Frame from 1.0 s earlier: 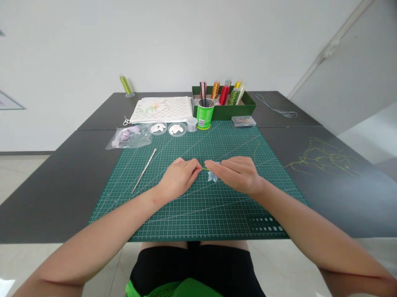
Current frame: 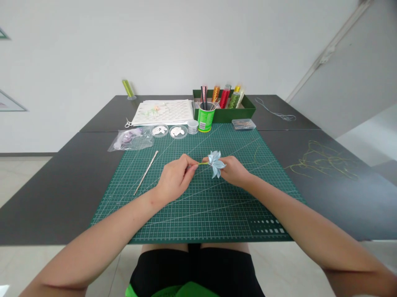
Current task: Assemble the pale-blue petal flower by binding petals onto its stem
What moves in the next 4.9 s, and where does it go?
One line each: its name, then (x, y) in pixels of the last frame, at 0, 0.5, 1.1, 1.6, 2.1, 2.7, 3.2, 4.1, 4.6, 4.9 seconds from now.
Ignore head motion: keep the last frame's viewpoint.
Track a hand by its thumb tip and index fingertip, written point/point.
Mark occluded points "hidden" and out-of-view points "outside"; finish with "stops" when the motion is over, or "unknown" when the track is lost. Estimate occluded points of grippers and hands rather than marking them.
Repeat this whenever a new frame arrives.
pale-blue flower with green stem: (214, 164) (201, 150) (212, 163) (224, 184) (212, 161) (203, 153) (188, 139) (200, 148) (210, 162) (222, 184)
thin green binding thread: (201, 165) (193, 167) (201, 164) (208, 161) (200, 164) (190, 168) (193, 158) (191, 163) (198, 170) (206, 167)
left hand: (195, 165)/(195, 167) (186, 156)/(186, 157) (196, 165)/(196, 167) (207, 179)/(205, 182) (192, 164)/(194, 165) (188, 157)/(191, 157) (179, 147)/(183, 152) (189, 155)/(191, 158) (196, 166)/(195, 169) (207, 180)/(204, 184)
right hand: (210, 165)/(204, 165) (202, 181)/(196, 177) (215, 174)/(200, 167) (216, 153)/(207, 150) (203, 171)/(196, 169) (200, 180)/(190, 179) (212, 171)/(217, 170) (194, 180)/(189, 168) (207, 176)/(198, 176) (212, 159)/(203, 161)

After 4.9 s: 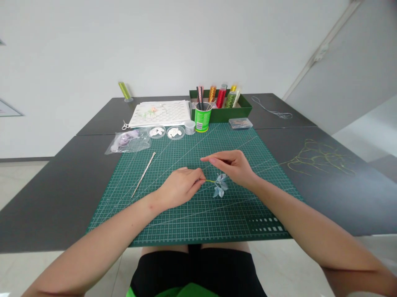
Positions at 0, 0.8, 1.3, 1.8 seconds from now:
pale-blue flower with green stem: (219, 184) (203, 152) (192, 146) (209, 172)
thin green binding thread: (203, 167) (192, 163) (188, 173) (201, 165)
left hand: (204, 180)/(202, 184) (184, 158)/(185, 160) (176, 150)/(178, 153) (196, 168)/(194, 171)
right hand: (209, 159)/(200, 161) (199, 169)/(195, 172) (197, 191)/(189, 190) (214, 164)/(202, 166)

